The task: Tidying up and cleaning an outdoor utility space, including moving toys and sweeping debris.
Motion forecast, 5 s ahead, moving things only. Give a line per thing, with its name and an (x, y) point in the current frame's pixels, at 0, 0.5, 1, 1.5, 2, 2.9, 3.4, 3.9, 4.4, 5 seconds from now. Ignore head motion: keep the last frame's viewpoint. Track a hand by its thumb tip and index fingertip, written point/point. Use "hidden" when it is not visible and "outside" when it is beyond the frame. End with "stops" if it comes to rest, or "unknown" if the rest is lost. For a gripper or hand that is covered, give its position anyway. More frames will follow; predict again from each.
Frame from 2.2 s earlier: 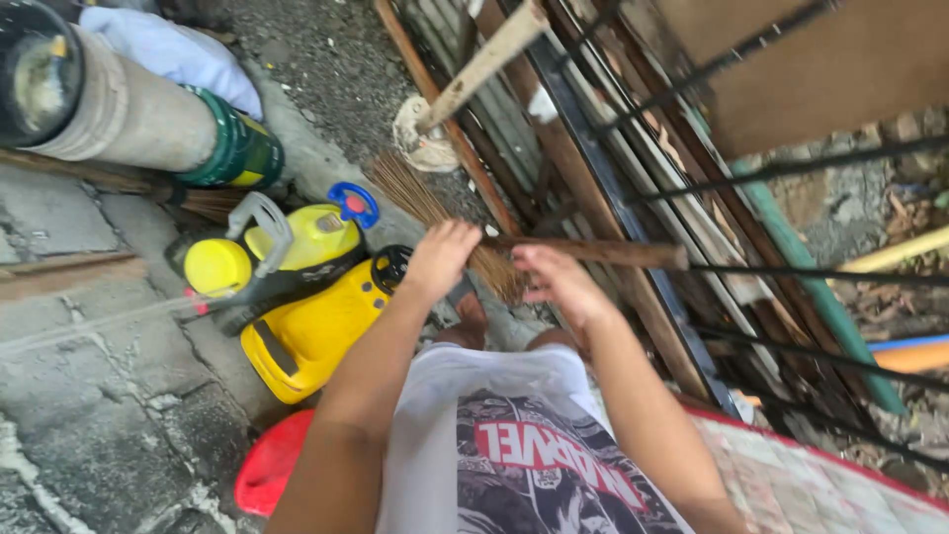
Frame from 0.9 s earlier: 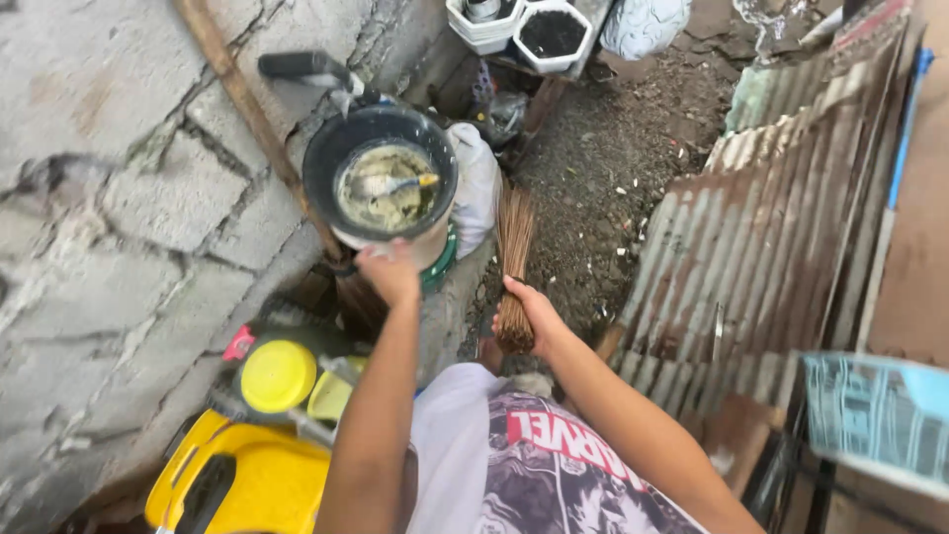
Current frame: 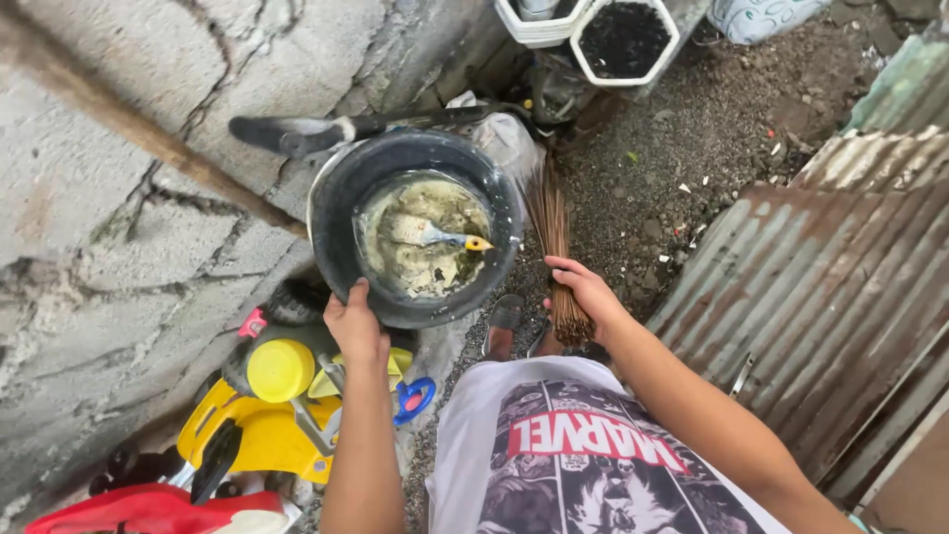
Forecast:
stick broom: (558, 255) (776, 294) (787, 317) (823, 358) (848, 372) (820, 325) (688, 282) (643, 296) (736, 306) (896, 141)
dark plastic basin: (415, 227) (594, 187) (769, 191) (906, 218) (928, 228) (575, 194) (380, 226) (386, 218) (430, 198) hidden
left hand: (361, 278)/(362, 270) (547, 195)/(545, 191) (762, 177)/(743, 180) (932, 248)/(904, 235) (948, 275)/(927, 259) (511, 223)/(513, 239) (329, 278)/(347, 280) (347, 267)/(342, 284) (638, 200)/(640, 175) (907, 48)/(882, 54)
right hand: (557, 274)/(546, 259) (746, 352)/(776, 330) (761, 387)/(776, 355) (797, 409)/(810, 377) (831, 418)/(837, 380) (879, 435)/(840, 372) (741, 350)/(719, 306) (676, 320)/(665, 296) (757, 325)/(748, 310) (897, 158)/(900, 159)

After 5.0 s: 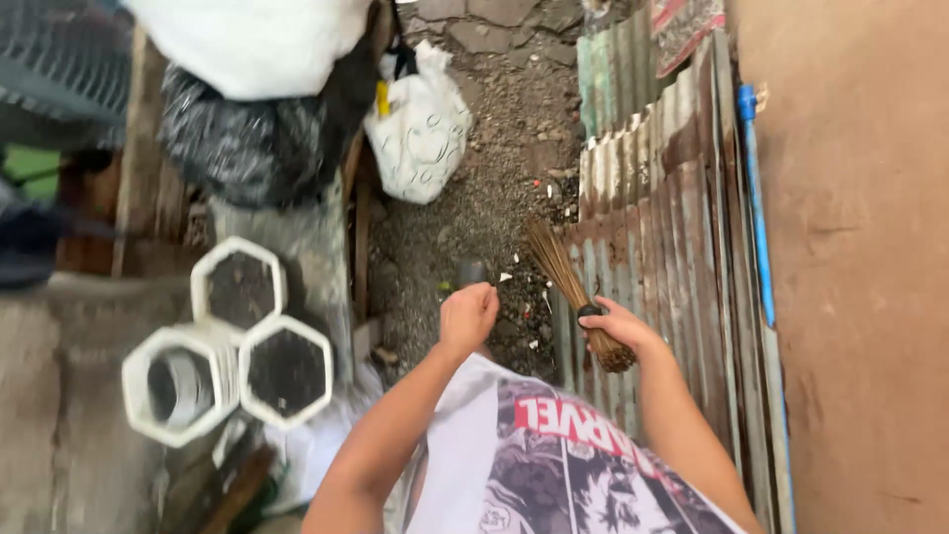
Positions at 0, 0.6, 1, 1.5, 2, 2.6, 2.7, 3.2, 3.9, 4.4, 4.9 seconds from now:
stick broom: (575, 294) (583, 56) outside outside outside outside outside outside outside outside outside
left hand: (497, 295)/(484, 307) (514, 28)/outside outside outside outside outside outside outside outside outside outside
right hand: (581, 322)/(593, 295) (596, 77)/(601, 74) outside outside outside outside outside outside outside outside outside

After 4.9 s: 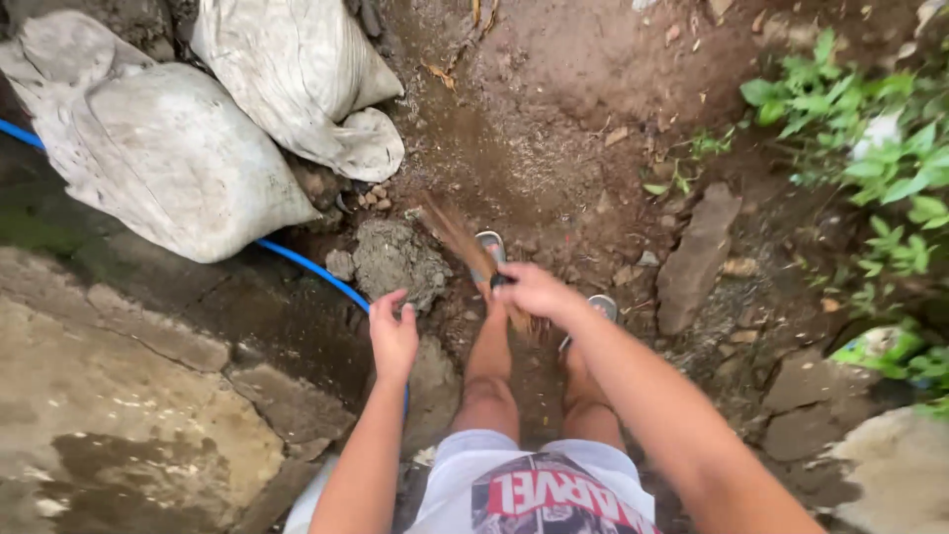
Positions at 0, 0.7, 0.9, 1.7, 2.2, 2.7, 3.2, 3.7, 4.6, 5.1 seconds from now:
stick broom: (477, 263) outside outside outside outside outside outside hidden hidden hidden
left hand: (406, 304)/(399, 289) (421, 194)/(415, 181) (446, 93)/(439, 84) outside outside outside outside unknown
right hand: (500, 282)/(498, 257) (525, 61)/(517, 19) outside outside outside outside outside unknown

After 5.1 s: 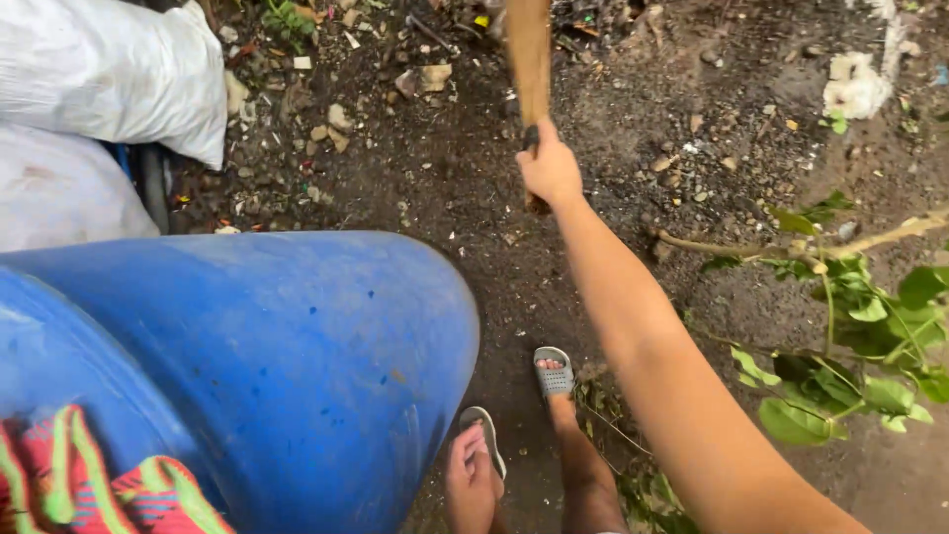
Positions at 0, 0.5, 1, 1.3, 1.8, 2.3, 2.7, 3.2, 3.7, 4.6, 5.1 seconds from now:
stick broom: (532, 92) (463, 294) (515, 284) outside outside outside outside outside outside outside outside
left hand: (483, 445)/(481, 427) (473, 438)/(468, 422) (454, 484)/(448, 474) outside outside outside outside outside outside outside outside
right hand: (522, 162)/(538, 126) (496, 359)/(496, 321) (507, 395)/(502, 397) (465, 524)/outside outside outside outside outside outside outside outside

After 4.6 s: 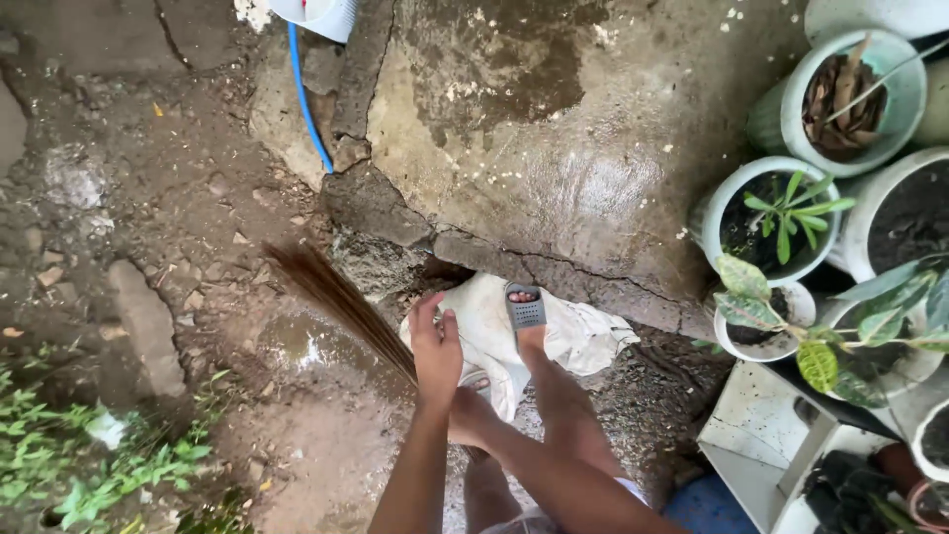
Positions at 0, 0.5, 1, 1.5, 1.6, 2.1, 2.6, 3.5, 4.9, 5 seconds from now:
stick broom: (378, 334) (452, 216) (470, 181) (483, 142) (633, 120) (642, 139) (670, 202) (674, 180) (434, 25) (446, 60)
left hand: (448, 311)/(441, 293) (525, 257)/(521, 235) (545, 213)/(544, 193) (535, 200)/(538, 182) (536, 197)/(539, 179) (541, 189)/(544, 173) (526, 196)/(528, 176) (518, 203)/(520, 189) (402, 197)/(398, 179) (395, 211)/(389, 195)
right hand: (453, 401)/(458, 394) (513, 335)/(516, 303) (535, 301)/(543, 267) (557, 261)/(569, 213) (610, 227)/(645, 187) (601, 232)/(643, 192) (602, 273)/(638, 257) (605, 242)/(643, 223) (472, 106)/(489, 64) (456, 165)/(478, 122)

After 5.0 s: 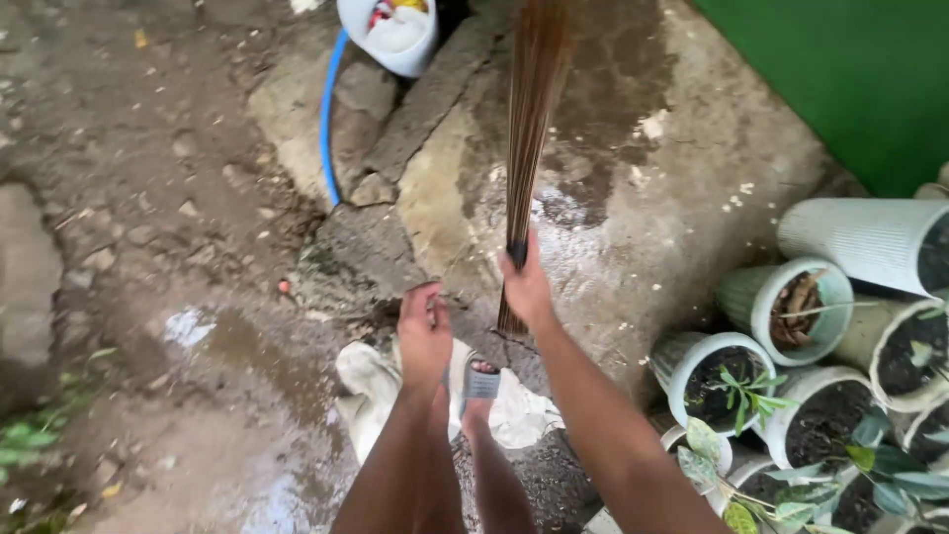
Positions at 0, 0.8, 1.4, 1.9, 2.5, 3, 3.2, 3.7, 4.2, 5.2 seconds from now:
stick broom: (523, 171) (633, 396) (582, 361) (364, 391) (425, 288) (431, 290) (500, 203) (398, 212) outside outside
left hand: (441, 303)/(440, 285) (514, 369)/(517, 353) (571, 404)/(576, 387) (522, 404)/(524, 386) (453, 416)/(452, 399) (470, 396)/(471, 374) (456, 361)/(457, 340) (331, 221)/(322, 235) (623, 58)/outside outside
right hand: (500, 266)/(529, 231) (555, 452)/(584, 431) (535, 428)/(560, 406) (393, 527)/(370, 480) (464, 365)/(469, 339) (480, 348)/(484, 302) (497, 282)/(517, 234) (455, 309)/(446, 251) (669, 24)/(618, 59) outside

